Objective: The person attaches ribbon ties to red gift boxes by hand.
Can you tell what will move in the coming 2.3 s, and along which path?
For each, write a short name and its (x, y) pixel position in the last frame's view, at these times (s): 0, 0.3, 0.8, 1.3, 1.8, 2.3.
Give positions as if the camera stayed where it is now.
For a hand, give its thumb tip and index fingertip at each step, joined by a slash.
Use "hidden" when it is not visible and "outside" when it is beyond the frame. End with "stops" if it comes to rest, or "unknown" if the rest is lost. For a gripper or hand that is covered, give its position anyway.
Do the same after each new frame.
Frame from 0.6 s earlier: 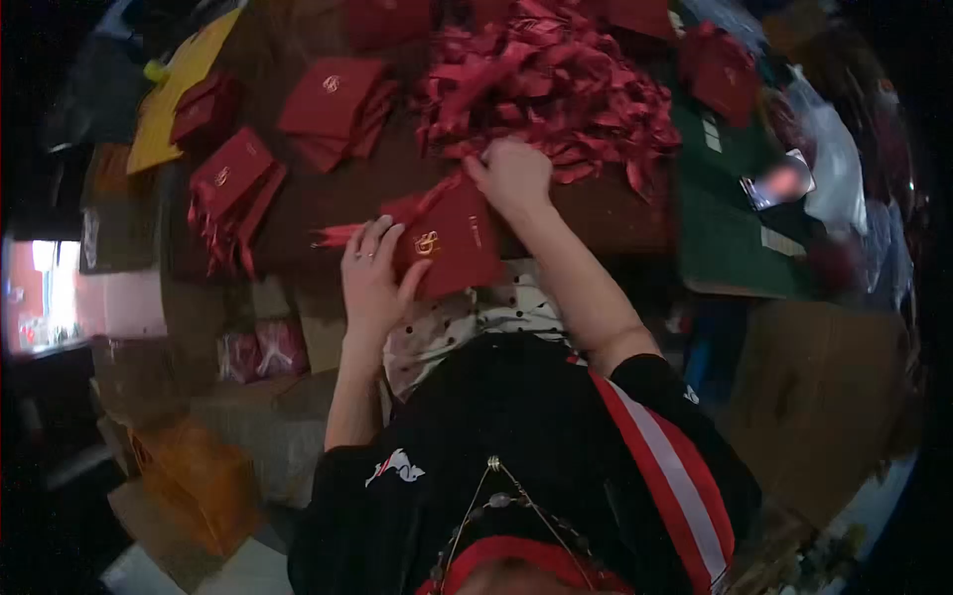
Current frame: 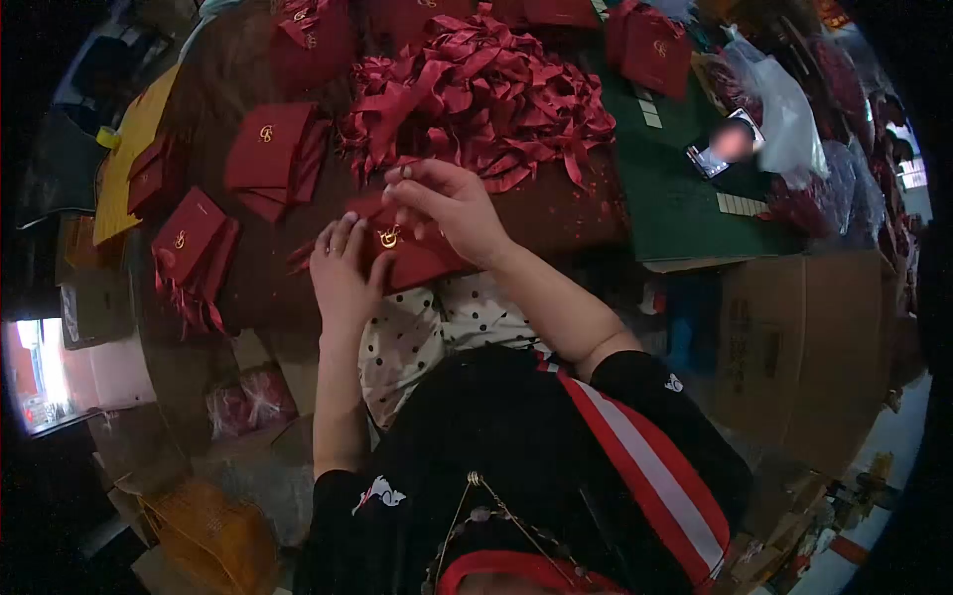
flat red gift box with gold logo: (407, 245) (400, 232) (391, 237) stops
left hand: (386, 254)/(360, 222) (387, 244)/(364, 212) (380, 268)/(344, 256) (380, 268)/(345, 257) (381, 272)/(349, 257) (344, 228)/(339, 222)
right hand: (400, 186)/(389, 179) (413, 194)/(398, 189) (389, 229)/(393, 220) (380, 224)/(380, 218) (383, 246)/(378, 236) (381, 249)/(379, 239)

